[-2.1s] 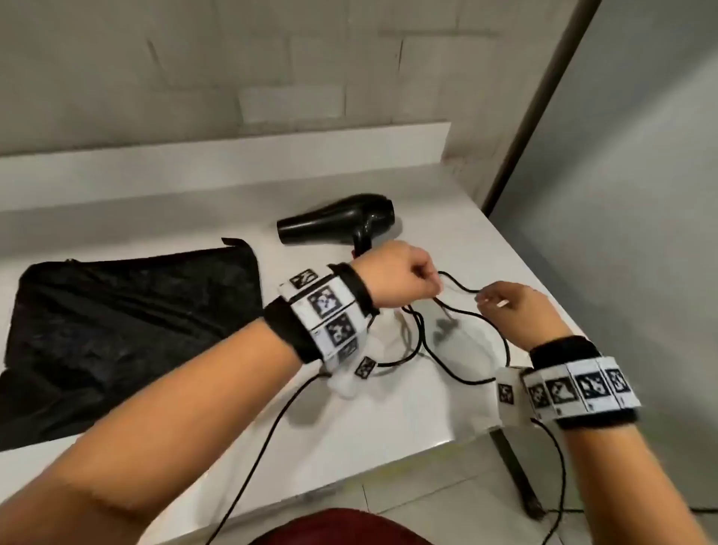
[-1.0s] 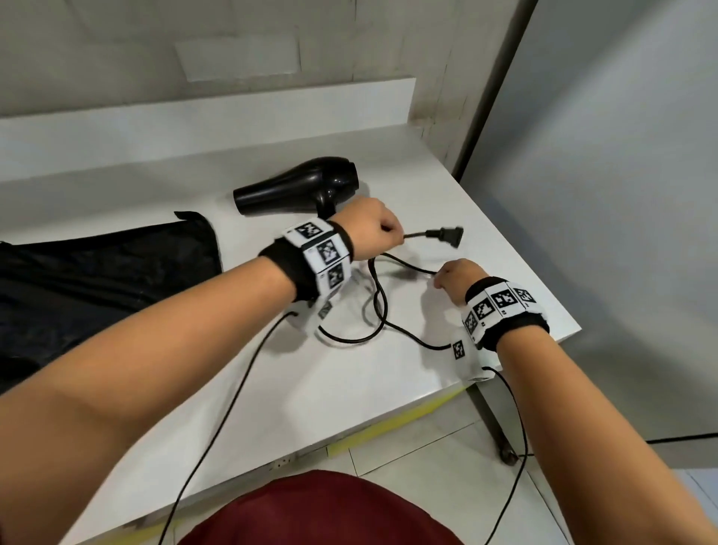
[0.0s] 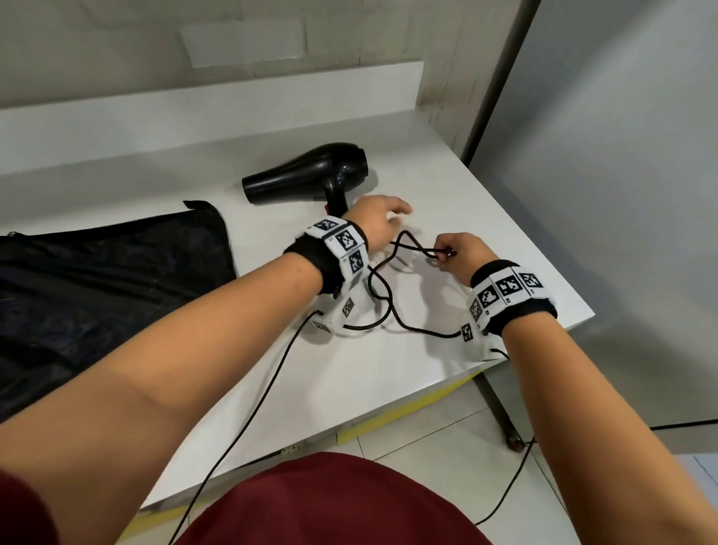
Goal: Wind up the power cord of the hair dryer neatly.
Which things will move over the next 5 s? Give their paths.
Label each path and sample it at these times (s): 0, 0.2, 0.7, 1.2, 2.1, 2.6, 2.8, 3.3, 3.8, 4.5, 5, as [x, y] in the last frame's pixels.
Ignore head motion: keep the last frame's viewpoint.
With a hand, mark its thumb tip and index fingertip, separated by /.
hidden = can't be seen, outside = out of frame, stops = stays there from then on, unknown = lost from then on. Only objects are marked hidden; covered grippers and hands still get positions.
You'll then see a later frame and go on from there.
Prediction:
black hair dryer: [323, 173] [323, 173] [323, 173] [323, 173] [323, 173] [323, 173] [323, 173] [323, 173] [325, 176] [327, 157] [334, 209]
black power cord with plug: [398, 275] [392, 274] [395, 270] [392, 281] [404, 294] [378, 311] [370, 314] [364, 327] [378, 322] [376, 243] [390, 97]
left hand: [397, 215]/[408, 209] [367, 217]/[378, 219] [393, 223]/[399, 232] [395, 242]/[405, 250] [339, 231]/[354, 245] [337, 246]/[342, 264] [316, 237]/[323, 247] [275, 277]/[268, 285] [341, 261]/[366, 252] [371, 159]/[375, 156] [347, 102]/[358, 95]
right hand: [444, 263]/[443, 261] [458, 260]/[444, 266] [450, 263]/[434, 266] [445, 249]/[428, 242] [490, 253]/[486, 248] [404, 286]/[370, 296] [409, 294]/[381, 299] [422, 280]/[416, 275] [425, 295]/[421, 281] [399, 194]/[403, 185] [329, 167]/[343, 143]

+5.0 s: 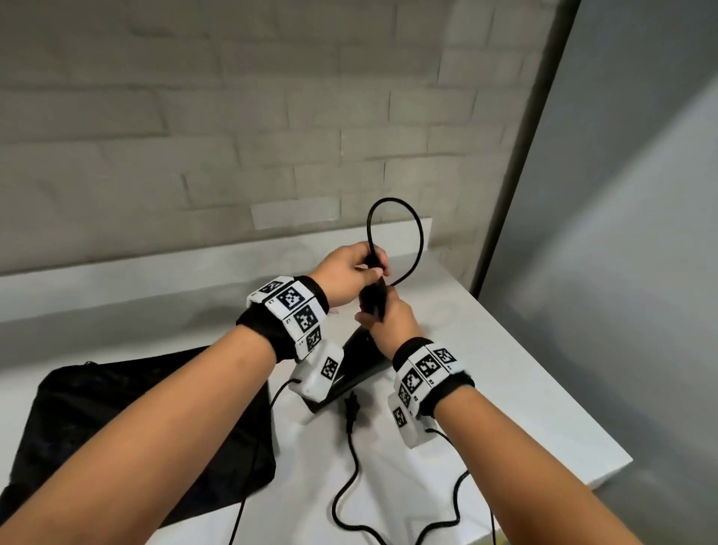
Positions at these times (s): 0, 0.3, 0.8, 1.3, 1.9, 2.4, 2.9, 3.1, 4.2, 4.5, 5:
black hair dryer: [361, 343] [358, 354] [346, 346] [349, 351] [342, 347] [325, 374] [340, 379] [332, 377] [347, 358] [338, 340] [335, 361]
black power cord with plug: [409, 264] [402, 257] [394, 246] [342, 230] [343, 219] [361, 213] [354, 221] [350, 220] [329, 215] [329, 227] [339, 214]
left hand: [376, 269]/[386, 267] [361, 200]/[369, 220] [348, 188]/[356, 201] [340, 185]/[364, 178] [344, 197]/[351, 170] [347, 179]/[367, 230] [333, 194]/[346, 204] [330, 201]/[345, 203] [316, 177]/[336, 154] [325, 195]/[335, 177] [337, 187]/[361, 203]
right hand: [360, 313]/[372, 292] [346, 314]/[357, 294] [384, 257]/[391, 249] [352, 264]/[347, 260] [341, 223]/[340, 217] [354, 183]/[366, 178] [377, 206]/[361, 208] [371, 185]/[357, 211] [360, 254]/[346, 260] [353, 259]/[340, 261] [339, 206]/[342, 199]

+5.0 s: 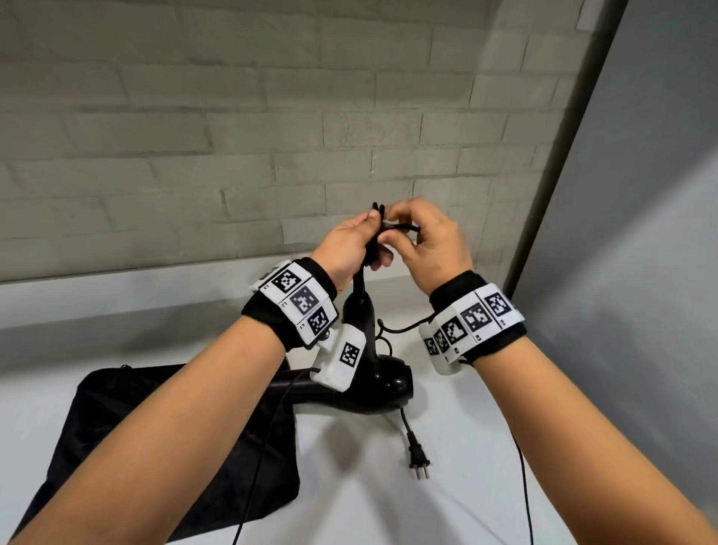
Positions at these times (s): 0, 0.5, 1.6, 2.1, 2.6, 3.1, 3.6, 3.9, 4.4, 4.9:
black hair dryer: [365, 380] [378, 392] [366, 376] [376, 385] [362, 357] [354, 369] [369, 401] [357, 405] [349, 397] [352, 401]
black power cord with plug: [377, 234] [393, 251] [359, 236] [359, 236] [354, 240] [362, 232] [391, 250] [389, 237] [388, 242] [386, 250]
left hand: [376, 207]/[399, 223] [374, 199]/[400, 244] [345, 202]/[375, 191] [345, 210]/[363, 205] [347, 210]/[359, 201] [363, 216]/[382, 224] [387, 203]/[398, 241] [365, 186]/[378, 234] [376, 213]/[373, 220] [376, 229]/[375, 221]
right hand: [379, 226]/[381, 219] [390, 209]/[399, 245] [402, 257]/[389, 262] [408, 257]/[395, 260] [385, 265]/[375, 259] [375, 249]/[356, 247] [396, 211]/[391, 220] [398, 213]/[381, 230] [395, 213]/[398, 231] [398, 206]/[389, 229]

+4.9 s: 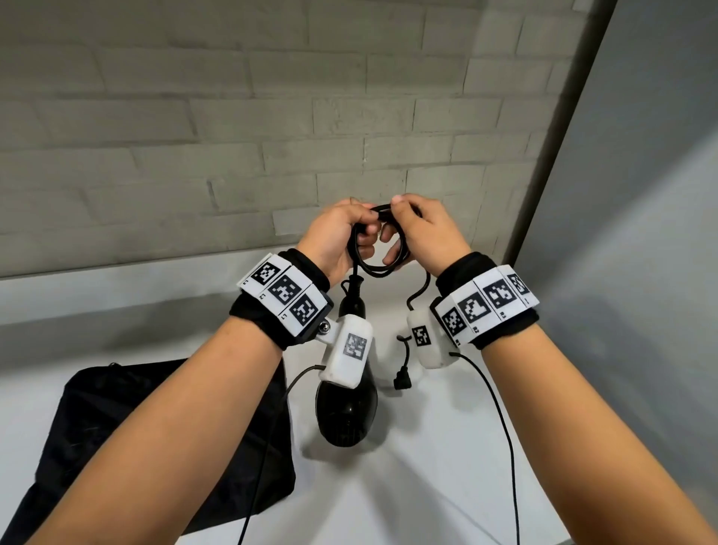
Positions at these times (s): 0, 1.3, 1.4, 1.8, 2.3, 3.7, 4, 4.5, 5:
black hair dryer: [347, 396] [378, 380] [372, 387] [376, 370] [367, 389] [360, 383] [363, 365] [353, 356] [347, 370]
black power cord with plug: [379, 240] [387, 242] [391, 246] [386, 239] [384, 232] [362, 237] [350, 226] [343, 217] [353, 217]
left hand: [369, 219]/[367, 211] [364, 217]/[370, 224] [374, 204]/[383, 227] [373, 198]/[373, 227] [366, 199]/[377, 212] [338, 211]/[366, 214] [324, 201]/[350, 200] [312, 185]/[340, 187] [322, 204]/[338, 213]
right hand: [391, 195]/[381, 219] [413, 216]/[394, 208] [413, 216]/[398, 221] [414, 213]/[403, 228] [401, 209]/[397, 224] [409, 250]/[403, 267] [406, 280]/[407, 292] [416, 360]/[429, 374] [397, 239]/[407, 233]

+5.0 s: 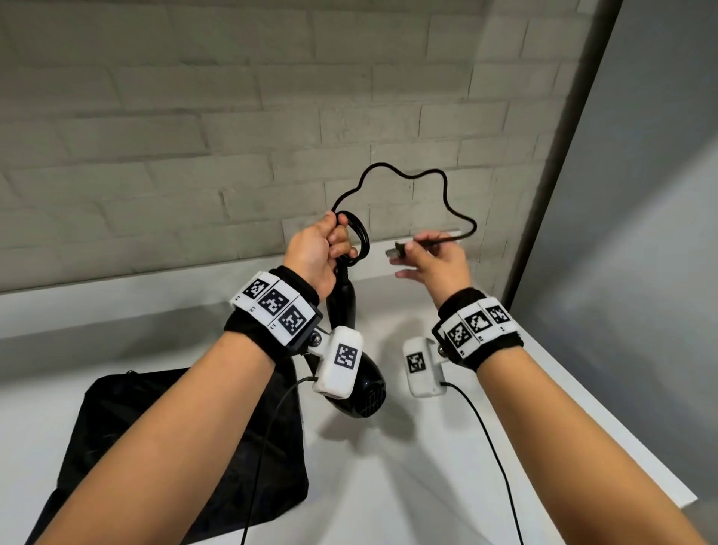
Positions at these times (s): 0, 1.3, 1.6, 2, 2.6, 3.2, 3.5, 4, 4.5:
black hair dryer: [358, 376] [384, 400] [377, 382] [369, 388] [379, 387] [378, 399] [378, 388] [377, 390] [368, 405]
black power cord with plug: [361, 225] [387, 245] [367, 230] [378, 232] [385, 244] [393, 243] [380, 234] [377, 236] [365, 250]
left hand: [331, 212]/[347, 221] [366, 232]/[382, 242] [342, 212]/[354, 216] [346, 209]/[361, 217] [362, 222]/[376, 232] [370, 217]/[381, 229] [358, 209]/[370, 220] [350, 213]/[365, 224] [348, 194]/[352, 241]
right hand: [406, 245]/[416, 240] [380, 253]/[377, 246] [406, 277]/[395, 285] [422, 331]/[418, 338] [384, 278]/[381, 276] [407, 265]/[385, 263] [407, 227]/[396, 219] [393, 239]/[396, 212] [366, 259]/[367, 235]

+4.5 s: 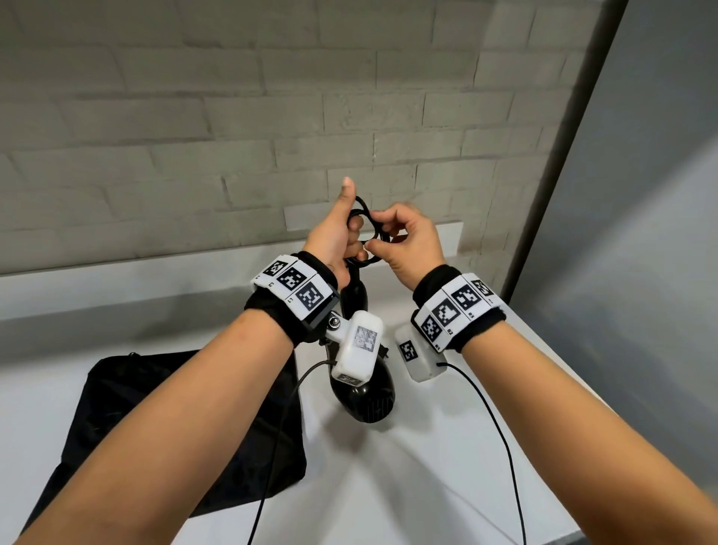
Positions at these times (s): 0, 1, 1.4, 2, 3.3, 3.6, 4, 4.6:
black hair dryer: [366, 385] [365, 382] [345, 401] [362, 383] [352, 381] [360, 375] [362, 385] [370, 395]
black power cord with plug: [366, 234] [376, 239] [387, 256] [360, 238] [360, 242] [362, 234] [381, 237] [391, 245]
left hand: [350, 177]/[353, 225] [375, 231]/[372, 228] [381, 223]/[381, 244] [337, 201]/[348, 221] [344, 205]/[346, 220] [337, 197]/[345, 214] [348, 209]/[365, 230] [371, 214]/[386, 231]
right hand: [367, 244]/[369, 219] [364, 238]/[359, 241] [384, 198]/[377, 201] [364, 224]/[352, 215] [390, 366]/[381, 354] [406, 329]/[401, 332] [393, 219]/[405, 207] [377, 257]/[371, 224]

